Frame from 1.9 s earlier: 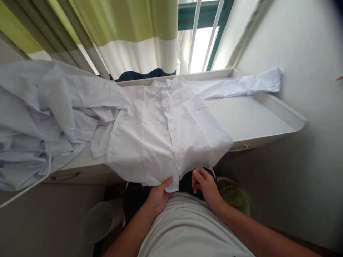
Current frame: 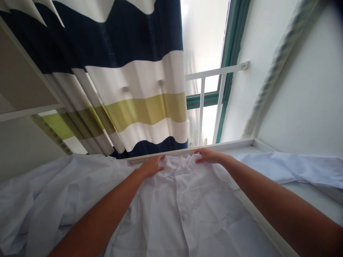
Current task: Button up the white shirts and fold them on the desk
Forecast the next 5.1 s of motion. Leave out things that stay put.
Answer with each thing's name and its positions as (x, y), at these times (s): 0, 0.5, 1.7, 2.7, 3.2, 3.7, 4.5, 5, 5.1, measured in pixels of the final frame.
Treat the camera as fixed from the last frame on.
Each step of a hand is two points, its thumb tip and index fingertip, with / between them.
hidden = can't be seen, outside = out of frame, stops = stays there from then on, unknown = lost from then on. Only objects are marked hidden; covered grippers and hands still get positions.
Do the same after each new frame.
white long-sleeved button-up shirt: (182, 211) (183, 210) (182, 199) (183, 213) (185, 214) (186, 214) (187, 225) (193, 253) (193, 253)
left hand: (164, 169)/(164, 159) (157, 164)/(156, 166) unknown
right hand: (196, 161)/(194, 155) (202, 165)/(200, 157) (182, 142)/(184, 141) (189, 231)/(178, 197) outside/(180, 218) outside/(180, 238) outside unknown

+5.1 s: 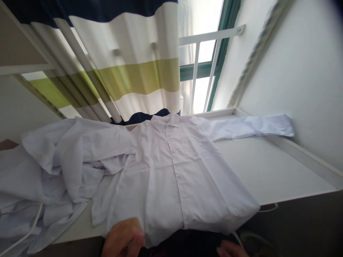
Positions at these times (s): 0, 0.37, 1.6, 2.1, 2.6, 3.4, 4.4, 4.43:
white long-sleeved button-up shirt: (176, 168) (178, 170) (177, 169) (174, 163) (175, 164) (176, 165) (175, 177) (175, 178)
left hand: (141, 229)/(143, 243) (125, 250)/(119, 238) unknown

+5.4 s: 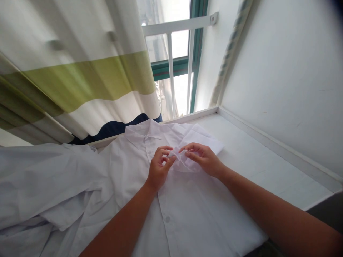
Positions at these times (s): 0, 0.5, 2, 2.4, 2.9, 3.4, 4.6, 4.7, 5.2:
left hand: (175, 157)/(173, 158) (179, 160)/(178, 162) (183, 165)/(182, 165) (184, 164)/(182, 163) (181, 162)/(182, 162) stops
right hand: (185, 153)/(184, 155) (184, 160)/(184, 159) (185, 164)/(184, 164) (186, 161)/(186, 162) (186, 160)/(183, 161) stops

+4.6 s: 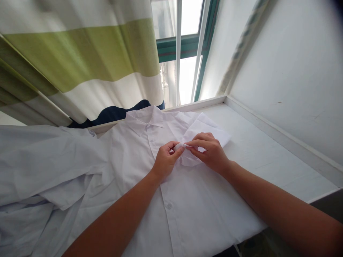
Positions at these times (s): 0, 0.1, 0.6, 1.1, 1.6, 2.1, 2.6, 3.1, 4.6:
left hand: (186, 147)/(185, 149) (185, 147)/(185, 148) (186, 147)/(185, 150) (185, 148)/(185, 150) (185, 149)/(186, 152) (186, 150)/(187, 153) (185, 148)/(185, 153) (184, 146)/(180, 154) (181, 145)/(182, 151)
right hand: (189, 147)/(185, 146) (188, 147)/(185, 147) (189, 147)/(186, 148) (188, 148)/(187, 150) (187, 146)/(188, 150) (188, 146)/(188, 150) (186, 147)/(187, 150) (186, 148)/(188, 148) (185, 152)/(189, 154)

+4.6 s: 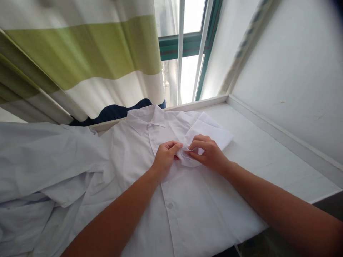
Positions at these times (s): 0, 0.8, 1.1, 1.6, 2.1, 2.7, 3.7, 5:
left hand: (183, 144)/(183, 150) (185, 147)/(185, 151) (185, 146)/(186, 150) (187, 146)/(187, 152) (189, 148)/(187, 150) (187, 146)/(186, 148) (189, 148)/(188, 152) (192, 154)/(190, 156)

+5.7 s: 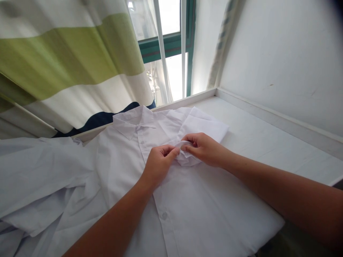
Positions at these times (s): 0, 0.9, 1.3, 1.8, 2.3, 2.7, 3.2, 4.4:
left hand: (180, 148)/(182, 154) (181, 149)/(184, 151) (182, 148)/(179, 149) (185, 151)/(180, 150) (185, 156)/(180, 152) (182, 158)/(180, 155) (183, 155)/(181, 154) (183, 158)/(182, 162)
right hand: (183, 148)/(182, 151) (183, 148)/(184, 150) (181, 146)/(184, 148) (179, 147)/(183, 149) (180, 150)/(186, 154) (180, 153)/(187, 156) stops

